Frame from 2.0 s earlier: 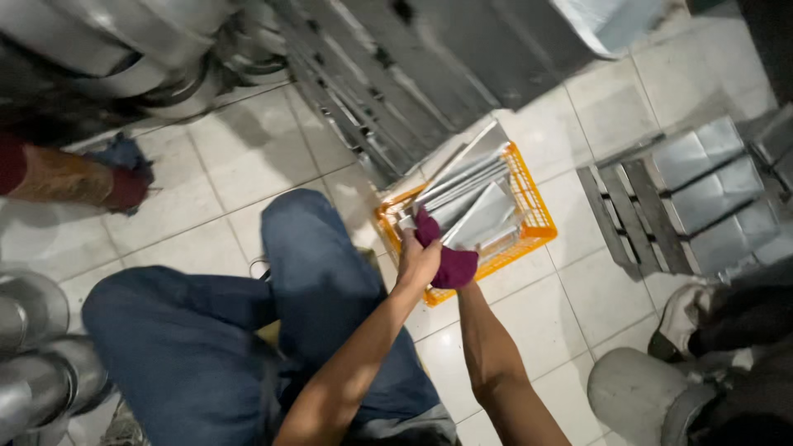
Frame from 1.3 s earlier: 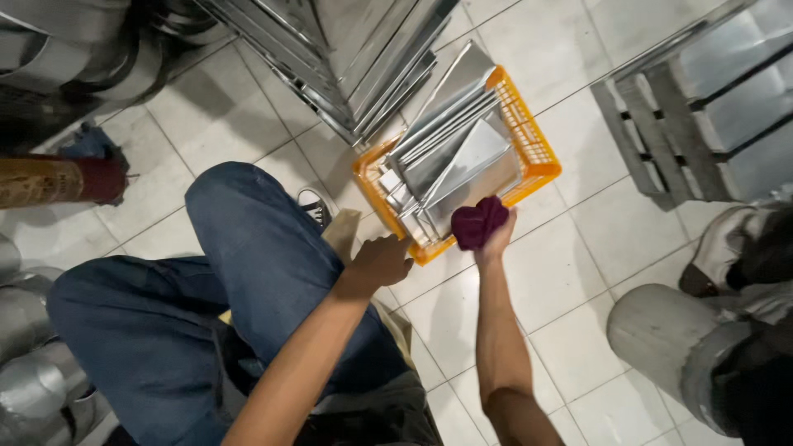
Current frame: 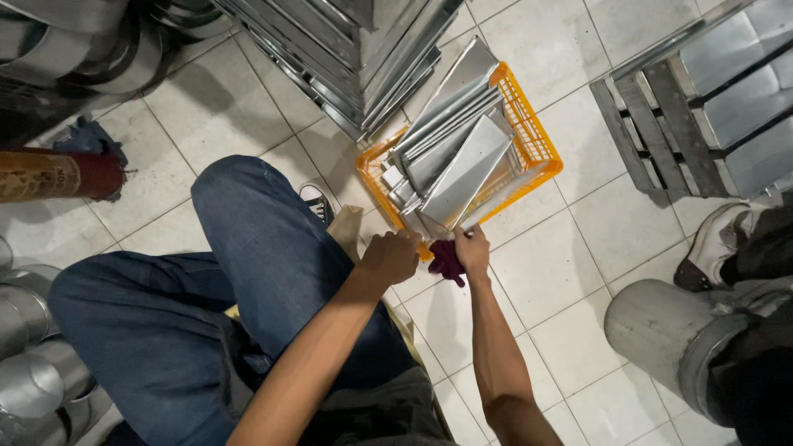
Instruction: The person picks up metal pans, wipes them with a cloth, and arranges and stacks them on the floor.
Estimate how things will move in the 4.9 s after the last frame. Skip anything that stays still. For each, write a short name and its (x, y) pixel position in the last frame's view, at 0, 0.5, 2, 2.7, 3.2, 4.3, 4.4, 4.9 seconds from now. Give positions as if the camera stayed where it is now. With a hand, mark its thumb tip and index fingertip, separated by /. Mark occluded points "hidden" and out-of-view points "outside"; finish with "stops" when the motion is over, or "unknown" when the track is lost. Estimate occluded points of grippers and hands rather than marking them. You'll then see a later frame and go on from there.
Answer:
maroon cloth: (446, 261) (434, 236) (460, 195) (528, 163) outside hidden outside (215, 198)
three-compartment metal loaf pan: outside outside outside outside outside hidden outside (63, 318)
flat rectangular metal lid: (493, 199) (479, 185) hidden (403, 241) (403, 241) hidden hidden hidden
left hand: (420, 261)/(417, 249) (426, 250)/(420, 244) (477, 235)/(504, 195) (215, 138)/(236, 96) unknown
right hand: (454, 231)/(463, 238) (445, 205)/(453, 205) (494, 183)/(496, 171) (639, 67)/(611, 94) outside unknown

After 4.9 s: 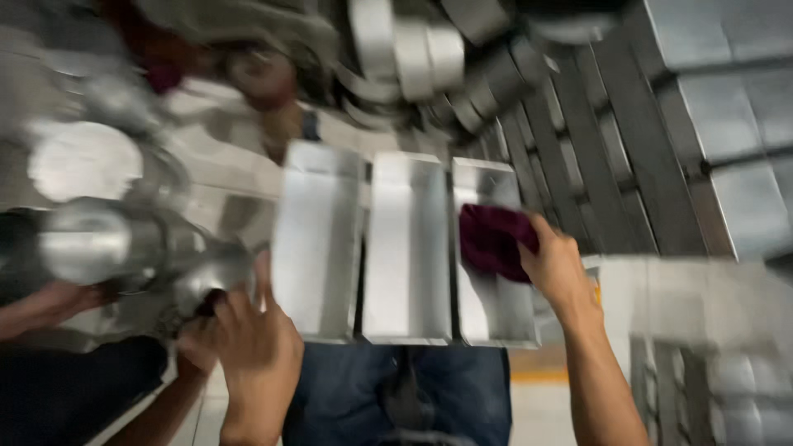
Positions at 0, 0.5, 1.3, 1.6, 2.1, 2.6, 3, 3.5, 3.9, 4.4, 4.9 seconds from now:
maroon cloth: (496, 240) (667, 271) (479, 179) (486, 219) (557, 259) (542, 249) (533, 238) (520, 298) (510, 185) (507, 213) (501, 179)
three-compartment metal loaf pan: (406, 248) (395, 246) (389, 249) (382, 261) (431, 278) (433, 251) (434, 256) (442, 261) (452, 256) (456, 259) (459, 250)
left hand: (285, 313)/(278, 271) (467, 349)/(474, 275) (468, 346)/(471, 275) (458, 374)/(469, 292) (496, 395)/(512, 319) (493, 367)/(505, 292) (461, 352)/(499, 294) (463, 351)/(502, 306) (462, 354)/(502, 305) (458, 357)/(501, 304) (464, 352)/(498, 300)
right hand: (522, 249)/(516, 215) (741, 251)/(764, 256) (462, 221)/(458, 212) (476, 301)/(480, 276) (567, 335)/(576, 324) (552, 242)/(557, 223) (485, 234)/(488, 219) (530, 307)/(520, 285) (523, 219)/(514, 196) (528, 250)/(506, 231) (511, 210)/(512, 204)

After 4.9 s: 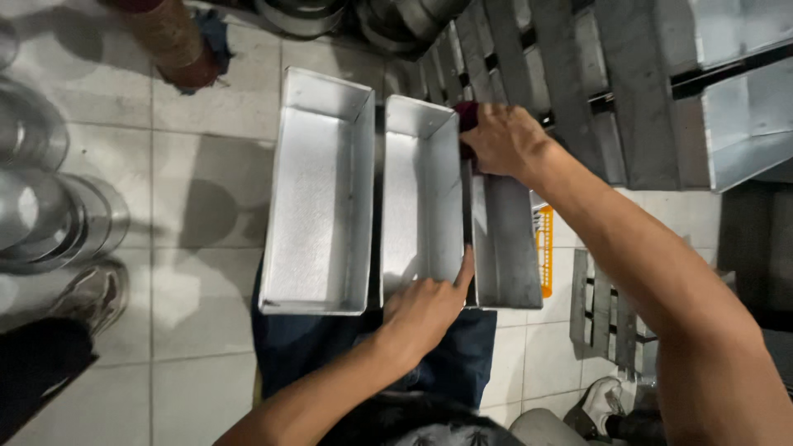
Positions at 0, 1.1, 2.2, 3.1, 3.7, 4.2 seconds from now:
maroon cloth: (467, 120) (491, 202) (475, 150) (474, 232) (483, 291) (761, 292)
left hand: (432, 320)/(467, 261) (444, 317)/(468, 296) (453, 321)/(448, 292) (443, 322)/(431, 308) (445, 320)/(426, 313) (446, 317)/(416, 304)
right hand: (478, 156)/(479, 149) (496, 253)/(472, 225) (474, 183)/(478, 172) (481, 208)/(475, 195) (497, 307)/(490, 309) outside

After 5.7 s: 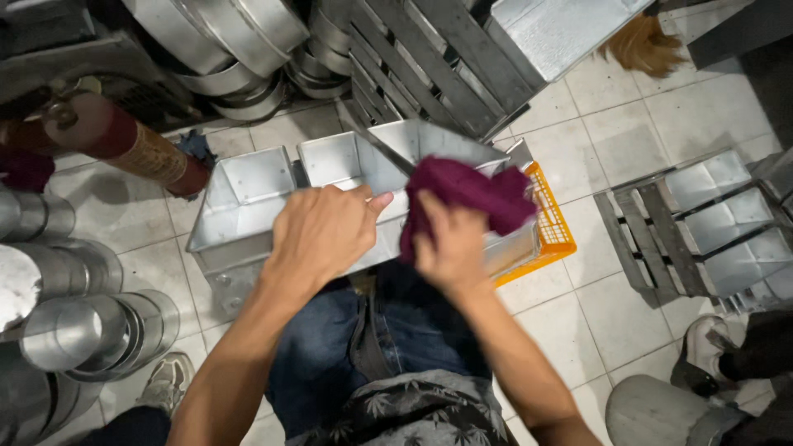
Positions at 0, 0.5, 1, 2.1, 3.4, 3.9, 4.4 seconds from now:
maroon cloth: (465, 201) (456, 222) (465, 218) (497, 197) (525, 173) (334, 148) (381, 212)
three-compartment metal loaf pan: (353, 198) (352, 197) (354, 193) (351, 195) (347, 189) (337, 192) (338, 187)
left hand: (383, 204)/(356, 230) (382, 204)/(355, 237) (390, 203)/(366, 237) (314, 300)/(281, 320) (323, 310)/(304, 336) (339, 315)/(312, 334) (344, 318)/(315, 334)
right hand: (420, 233)/(425, 193) (426, 247)/(433, 228) (410, 253)/(412, 233) (535, 220)/(527, 201) (564, 196)/(565, 187) (344, 197)/(308, 171) (380, 259)/(381, 258)

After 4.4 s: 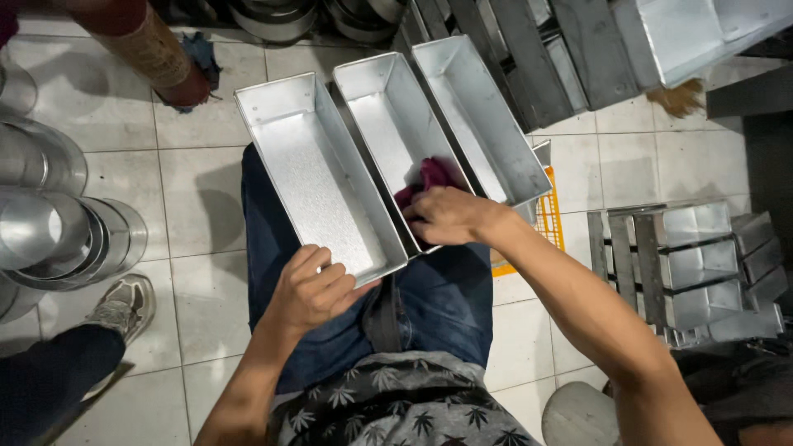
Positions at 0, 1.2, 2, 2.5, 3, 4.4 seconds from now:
maroon cloth: (425, 183) (414, 209) (368, 208) (462, 147) (482, 186) hidden
three-compartment metal loaf pan: (400, 146) (402, 148) (402, 147) (408, 147) (398, 144) (418, 160)
left hand: (377, 287)/(341, 298) (376, 288)/(342, 298) (373, 293)/(343, 295) (352, 237)/(330, 276) (370, 273)/(332, 219) (448, 284)/(407, 279)
right hand: (414, 233)/(410, 232) (421, 237)/(434, 236) (339, 267)/(340, 260) (467, 157)/(458, 136) (500, 205)/(494, 200) unknown

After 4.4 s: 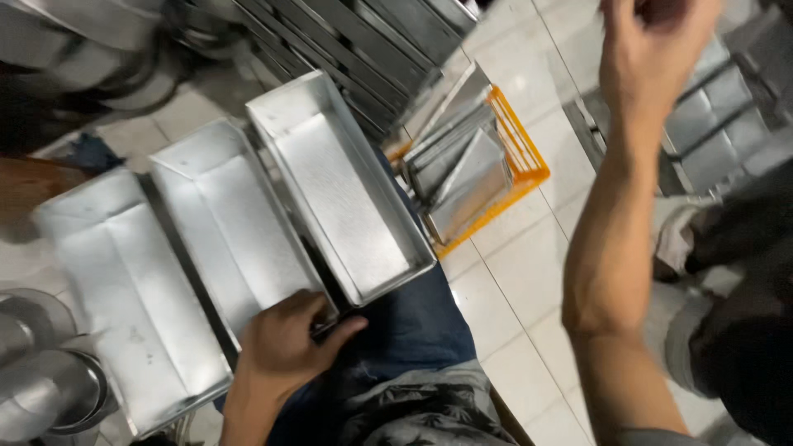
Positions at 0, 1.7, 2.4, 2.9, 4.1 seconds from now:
maroon cloth: hidden (706, 71) (588, 103) outside outside
three-compartment metal loaf pan: (238, 242) (246, 232) (257, 237) (240, 252) (254, 249)
flat rectangular metal lid: (473, 202) (473, 202) (473, 202) (473, 202) (542, 211)
left hand: (360, 328)/(322, 338) (427, 266)/(432, 248) (466, 243)/(453, 245) (450, 240)/(435, 249) (440, 221)/(445, 199)

